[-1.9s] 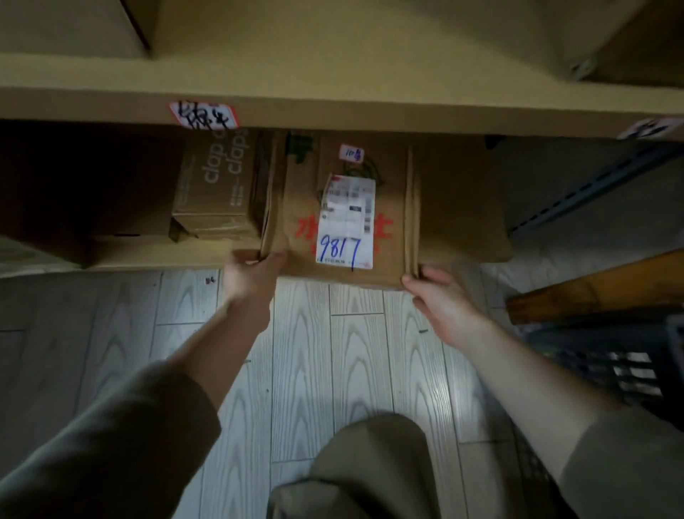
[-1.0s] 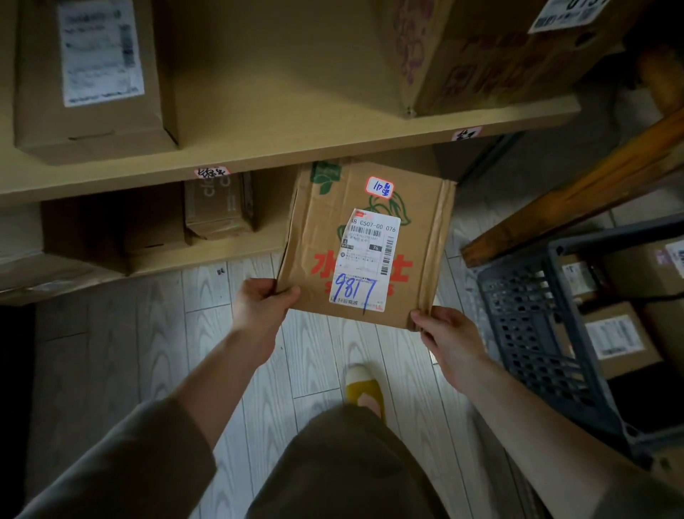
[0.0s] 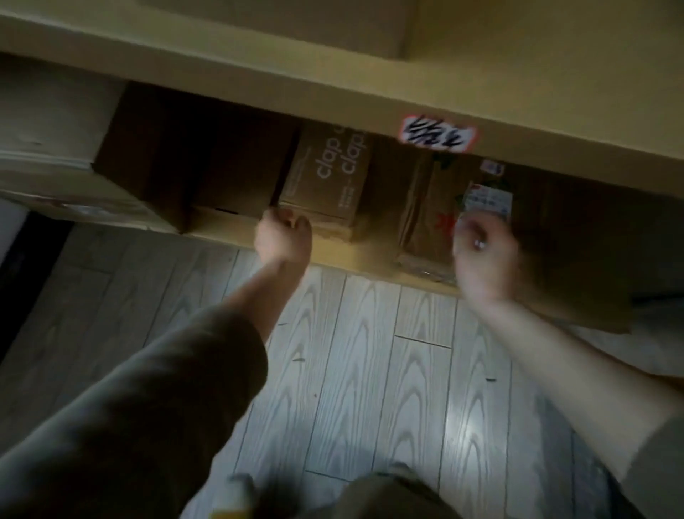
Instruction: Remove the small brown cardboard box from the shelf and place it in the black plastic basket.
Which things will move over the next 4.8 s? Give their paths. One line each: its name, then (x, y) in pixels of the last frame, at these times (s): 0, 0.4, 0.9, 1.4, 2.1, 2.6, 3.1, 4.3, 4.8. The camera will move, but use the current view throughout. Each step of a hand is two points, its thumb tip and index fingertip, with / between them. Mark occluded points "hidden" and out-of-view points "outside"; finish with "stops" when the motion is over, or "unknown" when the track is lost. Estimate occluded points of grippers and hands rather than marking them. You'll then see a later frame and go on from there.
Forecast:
small brown box printed 'clap clap': (326, 178) (338, 171) (299, 215) (269, 226) (310, 241) (356, 379) hidden outside outside
left hand: (297, 219)/(296, 220) (280, 178)/(286, 175) (270, 260)/(263, 239) (241, 283)/(237, 262) (245, 281)/(244, 261) (309, 386)/(303, 358) unknown
right hand: (462, 221)/(467, 208) (347, 205)/(350, 217) (349, 240)/(326, 255) (328, 271)/(306, 270) (343, 279)/(322, 281) (412, 384)/(361, 402) unknown

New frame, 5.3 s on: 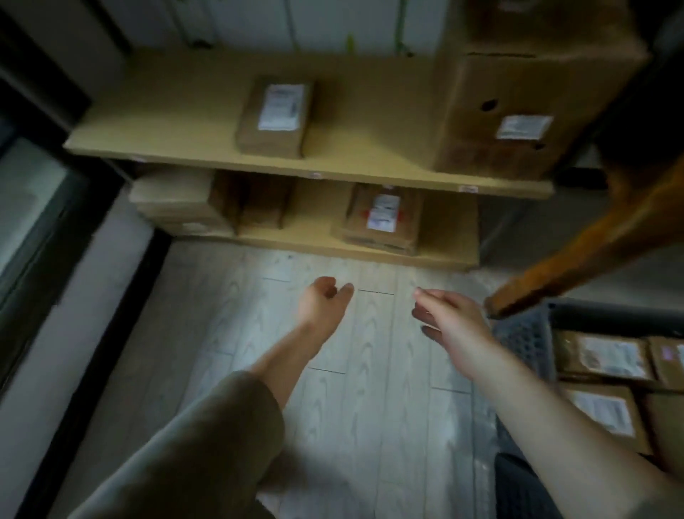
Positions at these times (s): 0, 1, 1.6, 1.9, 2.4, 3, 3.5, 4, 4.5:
small flat brown cardboard box: (265, 201) (265, 201) (270, 201) (263, 197) (249, 206) (337, 268) (656, 429) (632, 424) (620, 410)
left hand: (349, 284)/(334, 281) (248, 220)/(241, 217) (257, 211)/(251, 207) (259, 219)/(261, 207) (233, 227)/(233, 219) (313, 257)/(313, 253) (625, 401)/(600, 385) (602, 389)/(593, 382) (592, 385)/(576, 374)
right hand: (413, 289)/(413, 297) (275, 223)/(278, 227) (277, 208)/(288, 215) (260, 206)/(272, 211) (257, 222)/(259, 220) (362, 285)/(357, 292) (677, 482)/(660, 471) (626, 460)/(628, 453) (610, 440)/(604, 439)

